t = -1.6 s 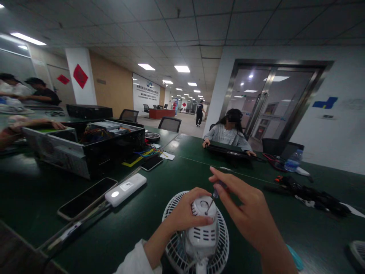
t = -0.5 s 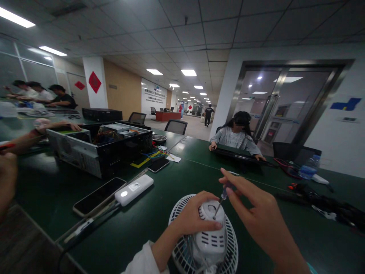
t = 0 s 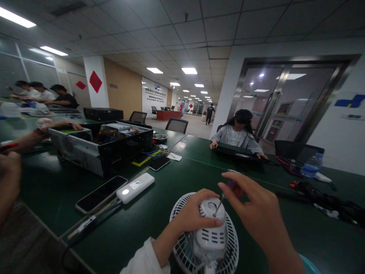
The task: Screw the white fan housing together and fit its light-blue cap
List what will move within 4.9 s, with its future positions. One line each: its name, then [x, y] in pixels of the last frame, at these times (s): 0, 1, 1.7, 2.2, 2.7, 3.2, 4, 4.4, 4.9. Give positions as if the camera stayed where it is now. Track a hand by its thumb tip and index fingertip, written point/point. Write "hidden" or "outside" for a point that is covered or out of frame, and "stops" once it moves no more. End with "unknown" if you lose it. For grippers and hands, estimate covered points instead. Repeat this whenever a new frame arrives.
right hand: [225, 184]/[220, 174] [226, 183]/[218, 168] [234, 182]/[227, 172] [235, 183]/[230, 174] [228, 183]/[230, 186] [229, 184]/[221, 172] [227, 185]/[220, 175] [226, 185]/[220, 171] [226, 184]/[221, 174]

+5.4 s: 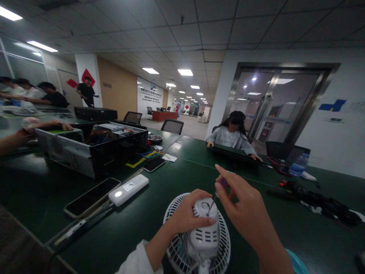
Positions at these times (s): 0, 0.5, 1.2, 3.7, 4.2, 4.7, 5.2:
small blue-handled screwdriver: [217, 195] [219, 195] [230, 191] [239, 242] stops
light-blue round cap: [298, 263] [298, 263] [298, 263] [298, 263] [298, 263] [298, 263] [268, 232]
right hand: [218, 183]/[214, 168] [217, 184]/[219, 179] [231, 180]/[232, 176] unknown

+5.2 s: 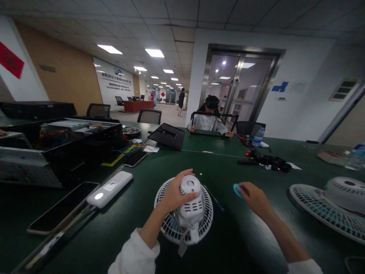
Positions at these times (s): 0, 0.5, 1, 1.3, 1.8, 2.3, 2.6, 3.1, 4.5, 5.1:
light-blue round cap: [238, 190] [187, 185] [189, 186] [190, 184] [190, 185] [187, 186] [190, 183] stops
left hand: [198, 194]/[193, 171] [197, 193]/[192, 174] [198, 192]/[194, 177] [197, 192]/[193, 175] [196, 190]/[194, 179] [195, 192]/[194, 176] [196, 191]/[193, 175] stops
right hand: [240, 190]/[237, 189] [188, 184]/[184, 183] [190, 187]/[187, 187] [191, 184]/[189, 186] [192, 184]/[188, 182] [191, 180]/[185, 174] [191, 181]/[189, 180] [196, 187]/[189, 179] [191, 179]/[185, 170] [195, 189]/[188, 182]

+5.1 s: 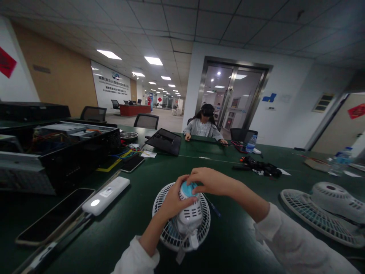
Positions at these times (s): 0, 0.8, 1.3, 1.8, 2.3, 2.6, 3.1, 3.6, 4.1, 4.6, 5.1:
right hand: [194, 194]/[186, 187] [188, 178]/[193, 182] [190, 192]/[186, 186] [187, 178]/[192, 183] [193, 192]/[189, 189] [191, 192]/[189, 187] [188, 179]/[191, 183] [189, 189]/[189, 187] [193, 180]/[186, 179] [190, 192]/[187, 185] [193, 184]/[187, 181]

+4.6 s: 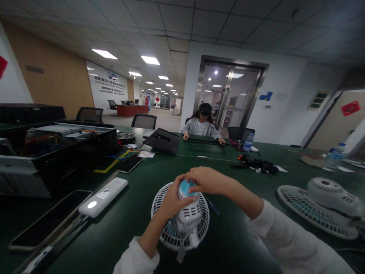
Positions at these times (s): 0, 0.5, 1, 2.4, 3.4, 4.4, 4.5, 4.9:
right hand: [189, 191]/[186, 184] [192, 183]/[185, 180] [184, 181]/[187, 182] [189, 183]/[188, 182] [193, 190]/[186, 186] [194, 188]/[187, 184] [192, 192]/[187, 186] [185, 188]/[188, 182]

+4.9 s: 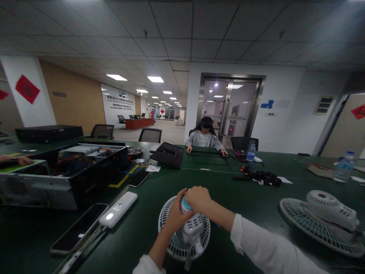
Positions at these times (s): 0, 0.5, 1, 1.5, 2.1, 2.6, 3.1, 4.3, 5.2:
white desk fan: [186, 228] [185, 226] [185, 226] [186, 227] [185, 226] [185, 226] [185, 226] [200, 232] [265, 206]
light-blue round cap: [186, 203] [190, 202] [187, 202] [188, 203] [190, 202] [188, 203] [189, 203] [223, 215] hidden
left hand: [194, 211]/[187, 190] [194, 210]/[188, 191] [193, 212]/[187, 190] [194, 210]/[187, 191] [195, 210]/[187, 191] [194, 212]/[187, 190] [194, 210]/[187, 191] [185, 221]/[178, 217] [272, 207]/[271, 195]
right hand: [187, 201]/[190, 196] [191, 201]/[188, 199] [188, 198]/[191, 201] [188, 205]/[187, 199] [195, 205]/[188, 200] [192, 203]/[191, 200] [188, 202]/[188, 198] [223, 210]/[226, 219] [289, 232]/[288, 231]

